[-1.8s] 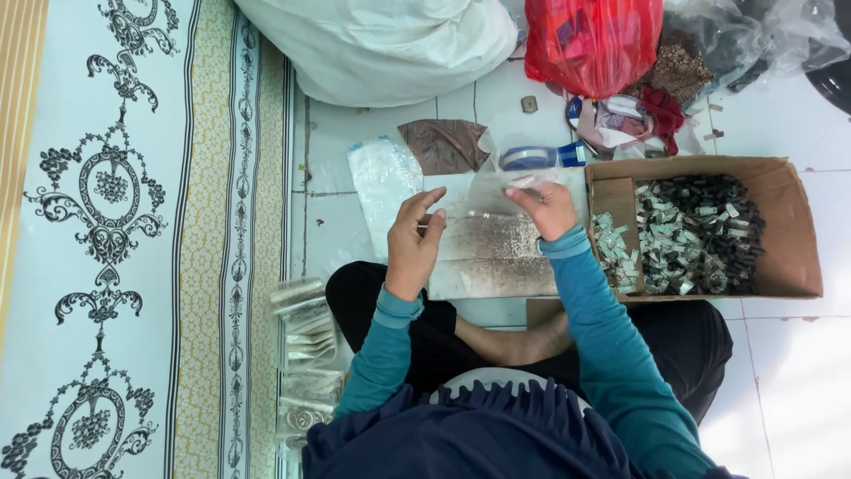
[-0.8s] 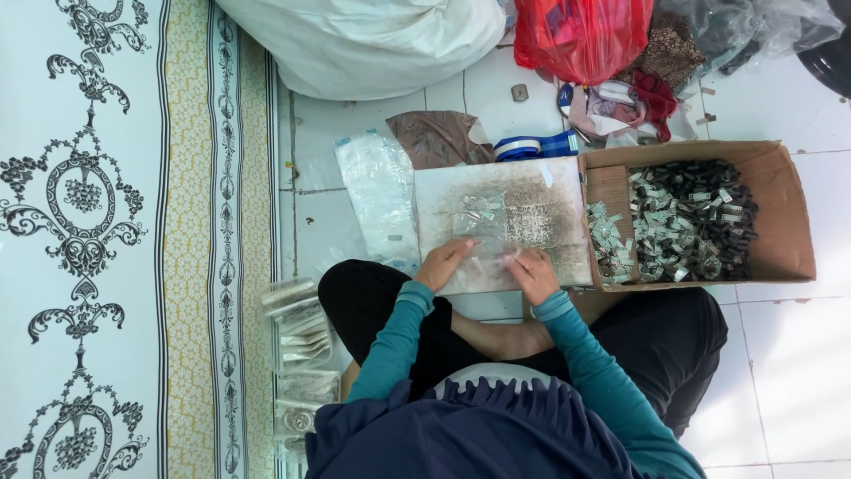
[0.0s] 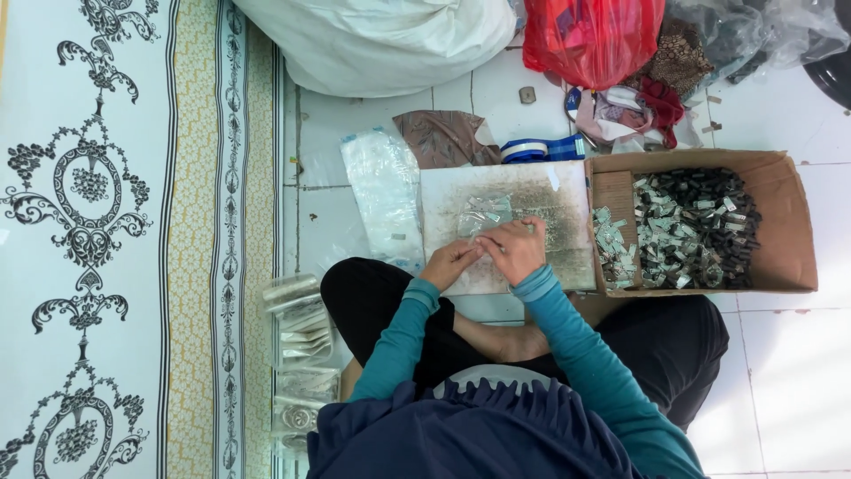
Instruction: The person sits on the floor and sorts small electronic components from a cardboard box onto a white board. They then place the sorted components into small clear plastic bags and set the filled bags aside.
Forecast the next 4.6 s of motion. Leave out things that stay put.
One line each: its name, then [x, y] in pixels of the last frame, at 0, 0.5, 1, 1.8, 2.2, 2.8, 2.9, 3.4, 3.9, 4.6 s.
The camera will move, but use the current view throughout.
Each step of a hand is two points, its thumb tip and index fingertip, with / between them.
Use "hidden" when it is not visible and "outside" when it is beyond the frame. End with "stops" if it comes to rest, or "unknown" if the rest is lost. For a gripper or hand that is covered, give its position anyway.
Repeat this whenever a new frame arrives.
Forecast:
left hand: [483, 247]/[487, 249] [482, 240]/[486, 247] [472, 239]/[476, 244] [483, 270]/[486, 250] [482, 264]/[484, 255] [463, 233]/[463, 225] [463, 232]/[466, 229] [477, 251]/[474, 245] [468, 238]/[469, 233] [479, 240]/[474, 239]
right hand: [479, 235]/[482, 236] [544, 211]/[546, 200] [508, 236]/[508, 234] [496, 241]/[495, 236] [491, 272]/[493, 254] [502, 237]/[502, 234] [503, 239]/[501, 235] [495, 255]/[499, 241] [497, 239]/[504, 234] [504, 236]/[508, 232]

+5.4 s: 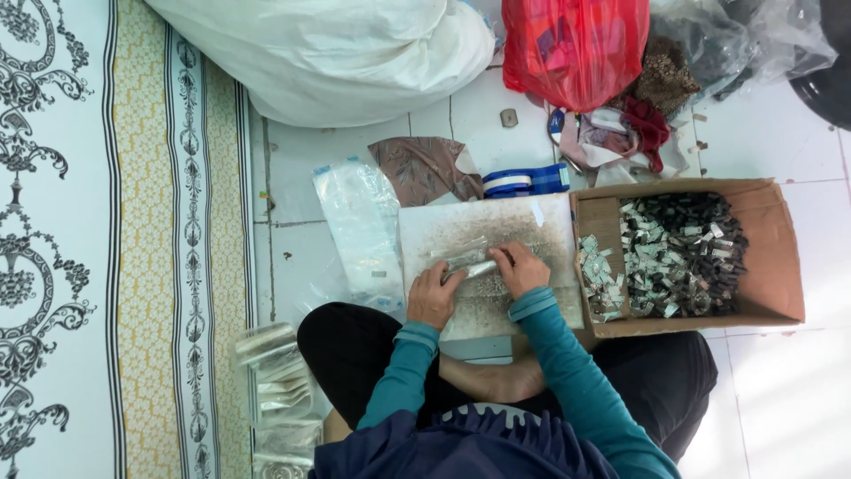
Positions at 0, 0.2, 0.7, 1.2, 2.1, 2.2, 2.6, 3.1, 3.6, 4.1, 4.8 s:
small clear plastic bag of components: [468, 261] [465, 262] [466, 257] [466, 258] [465, 258] [464, 259] [467, 260] [454, 272] [462, 274] [441, 301] [255, 383]
left hand: [450, 277]/[463, 273] [450, 277]/[461, 273] [452, 273]/[460, 270] [454, 274]/[462, 270] [455, 274]/[460, 270] [454, 274]/[461, 272] [456, 273]/[459, 273] [453, 278]/[450, 284] [462, 289]/[450, 288] [432, 294]/[434, 293] [249, 419]/[232, 409]
right hand: [489, 249]/[500, 253] [537, 193]/[542, 192] [552, 176]/[554, 174] [563, 170]/[561, 168] [585, 170]/[583, 159] [586, 161]/[590, 148] [492, 248]/[481, 208] [473, 260]/[435, 243] [467, 270]/[464, 214] [442, 307]/[442, 296] [277, 373]/[282, 365]

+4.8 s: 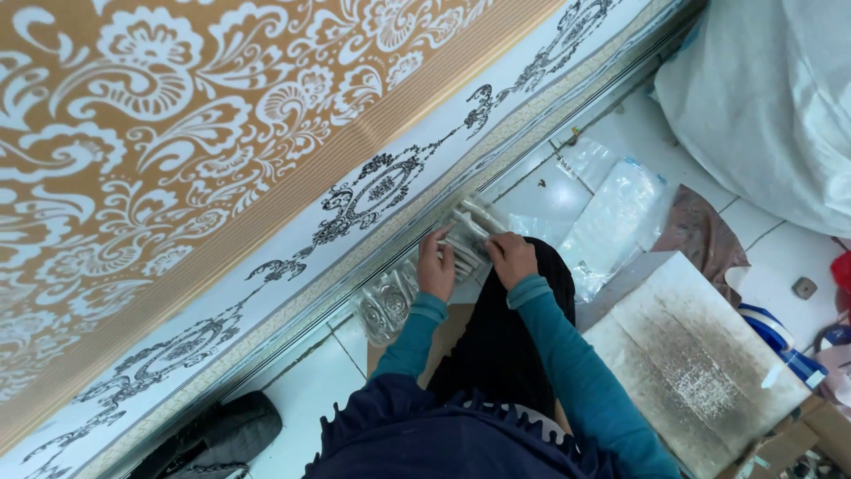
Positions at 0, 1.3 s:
left hand: [447, 246]/[447, 228] [511, 252]/[511, 235]
right hand: [486, 240]/[489, 239] [519, 242]/[527, 229]

